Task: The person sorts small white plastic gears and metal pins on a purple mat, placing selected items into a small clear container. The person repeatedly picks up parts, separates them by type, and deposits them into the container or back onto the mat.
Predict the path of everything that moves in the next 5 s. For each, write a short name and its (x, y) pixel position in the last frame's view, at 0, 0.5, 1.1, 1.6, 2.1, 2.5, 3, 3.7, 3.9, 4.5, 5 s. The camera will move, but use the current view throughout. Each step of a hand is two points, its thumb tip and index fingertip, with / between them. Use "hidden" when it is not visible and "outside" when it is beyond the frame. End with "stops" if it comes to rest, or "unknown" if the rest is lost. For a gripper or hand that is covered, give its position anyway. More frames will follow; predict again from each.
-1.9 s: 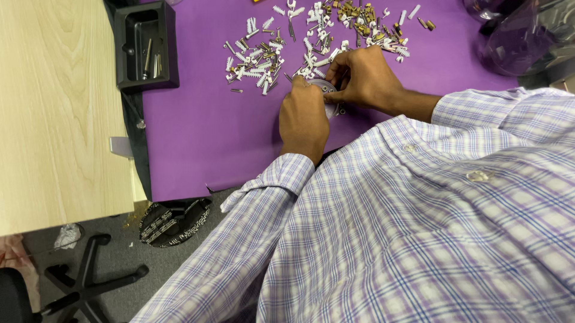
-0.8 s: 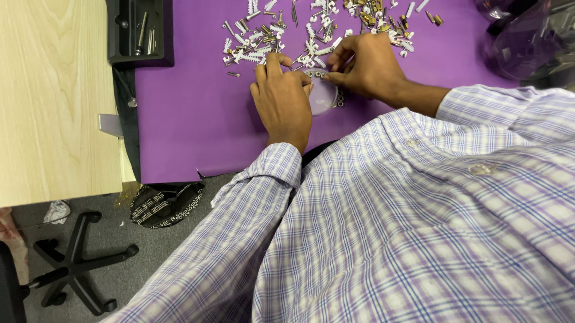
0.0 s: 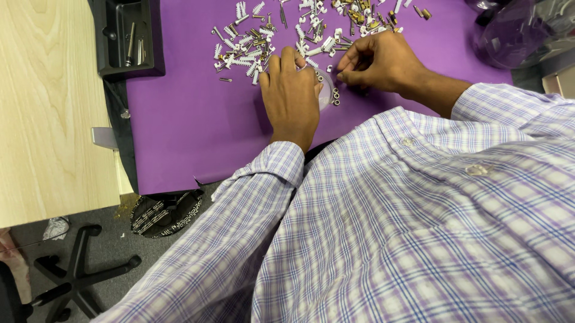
small steel hex nut: (335, 91) (335, 91) (355, 72) (367, 69) (366, 70) (346, 70) (305, 87) (305, 86) (301, 86) (297, 82) hidden
small steel hex nut: (336, 96) (336, 96) (336, 96) (336, 96) (361, 76) hidden hidden hidden hidden hidden hidden
small steel hex nut: (336, 102) (337, 101) (354, 94) (368, 90) (368, 90) hidden hidden hidden hidden hidden hidden
left hand: (321, 87)/(312, 82) (319, 77)/(305, 70) (348, 96)/(347, 83) (346, 84)/(341, 70) (354, 82)/(356, 69) (330, 68)/(325, 54) (300, 91)/(290, 79) (300, 92)/(287, 88) stops
right hand: (344, 80)/(344, 70) (336, 105)/(339, 77) (355, 86)/(359, 63) (367, 81)/(369, 62) (363, 78)/(366, 64) (349, 72)/(350, 63) (311, 89)/(307, 71) (313, 88)/(315, 77) (308, 89)/(310, 76) (304, 83)/(310, 73) (308, 82)/(320, 70)

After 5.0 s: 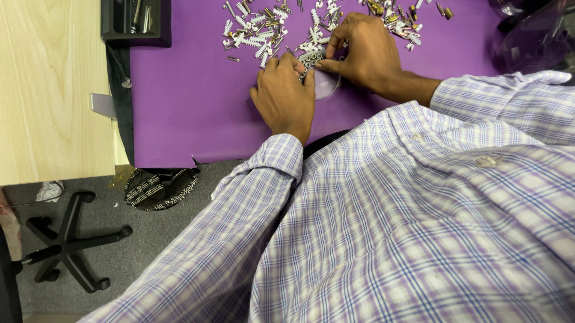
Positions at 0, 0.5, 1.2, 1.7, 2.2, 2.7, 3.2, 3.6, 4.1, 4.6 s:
small steel hex nut: hidden (366, 81) (320, 67) (320, 77) (319, 77) (313, 78) (305, 87) hidden hidden hidden
small steel hex nut: hidden hidden hidden hidden hidden hidden hidden hidden (369, 45) (341, 56)
left hand: (310, 74)/(297, 72) (312, 94)/(305, 87) (306, 87)/(283, 81) (306, 85)/(285, 80) (302, 81)/(287, 80) (291, 88)/(281, 77) (285, 82)/(282, 78) (291, 83)/(283, 78) (295, 82)/(288, 84) (291, 78)/(289, 78)
right hand: (322, 68)/(335, 57) (370, 83)/(381, 76) (325, 70)/(324, 59) (325, 83)/(327, 72) (327, 83)/(328, 74) (320, 83)/(317, 74) (313, 89)/(307, 80) (346, 54)/(348, 42) (372, 47)/(381, 40) (346, 57)/(349, 51)

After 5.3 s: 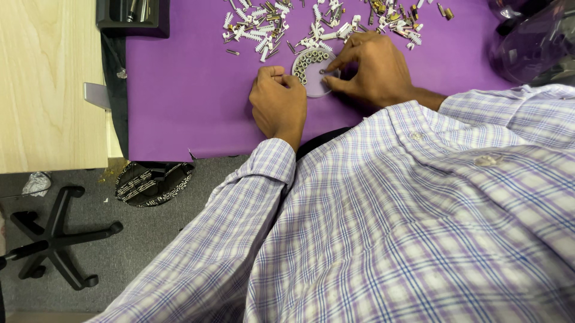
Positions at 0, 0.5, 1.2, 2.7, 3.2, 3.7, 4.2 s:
small steel hex nut: (322, 72) (309, 78) hidden hidden hidden hidden hidden
small steel hex nut: hidden hidden hidden (310, 21) (311, 60) (311, 78) (306, 76)
left hand: (286, 79)/(279, 74) (287, 77)/(272, 71) (268, 25)/(260, 22) (266, 37)/(261, 31) (281, 22)/(273, 27) (284, 54)/(277, 58) (284, 57)/(278, 62)
right hand: (328, 81)/(334, 69) (320, 90)/(315, 80) (299, 34)/(293, 23) (313, 23)/(319, 19) (316, 64)/(317, 55) (321, 81)/(321, 74) (313, 79)/(314, 73)

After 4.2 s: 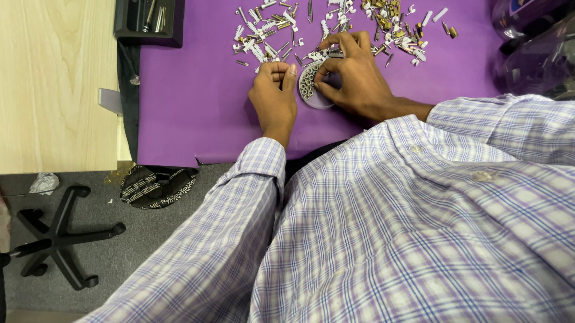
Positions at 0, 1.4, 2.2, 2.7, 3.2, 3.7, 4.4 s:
left hand: (293, 66)/(286, 70) (289, 66)/(284, 70) (299, 59)/(293, 64) (322, 59)/(305, 62) (268, 57)/(263, 68) (276, 74)/(272, 87) (278, 78)/(273, 89)
right hand: (321, 88)/(322, 82) (328, 86)/(318, 82) (332, 81)/(320, 80) (324, 79)/(325, 68) (323, 90)/(325, 80) (329, 87)/(331, 78) (331, 82)/(325, 75)

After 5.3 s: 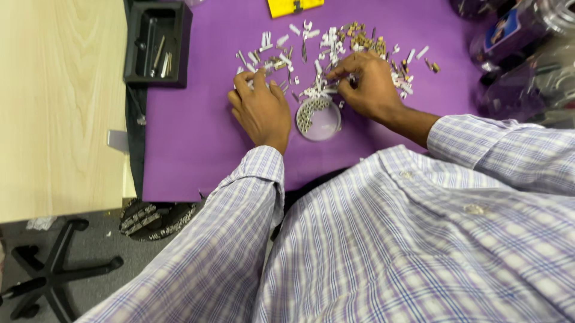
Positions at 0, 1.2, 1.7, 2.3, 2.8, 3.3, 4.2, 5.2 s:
small steel hex nut: hidden (302, 53) (337, 78) (329, 98) (329, 99) (327, 98) (314, 106) (312, 104)
left hand: (274, 85)/(263, 73) (273, 45)/(270, 49) (267, 55)/(274, 59) (261, 64)/(266, 55) (264, 51)/(265, 43) (259, 68)/(261, 55) (274, 104)/(271, 105) (275, 108)/(271, 105)
right hand: (343, 82)/(331, 76) (304, 50)/(303, 44) (341, 81)/(346, 82) (332, 102)/(334, 99) (333, 102)/(335, 99) (332, 101)/(328, 95) (317, 108)/(319, 102) (321, 111)/(315, 104)

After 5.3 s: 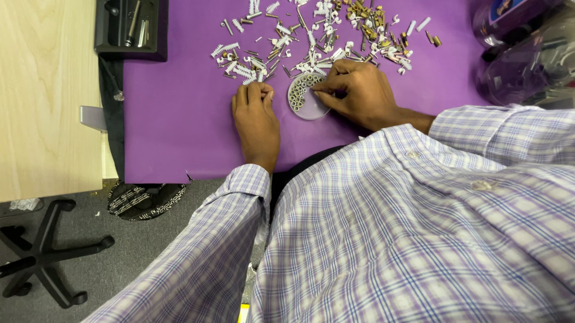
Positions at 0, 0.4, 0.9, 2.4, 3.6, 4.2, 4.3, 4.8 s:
small steel hex nut: hidden hidden hidden (323, 95) (316, 90) (316, 83) (319, 84) (328, 95)
left hand: (271, 94)/(268, 91) (272, 95)/(268, 91) (298, 70)/(292, 69) (290, 67)/(289, 63) (278, 90)/(277, 87) (298, 79)/(290, 70) (317, 76)/(306, 62) (312, 78)/(306, 78)
right hand: (321, 96)/(316, 88) (320, 100)/(312, 90) (325, 98)/(315, 88) (328, 100)/(333, 90) (331, 104)/(321, 94) (327, 94)/(319, 82) (327, 93)/(323, 80) (333, 100)/(334, 91)

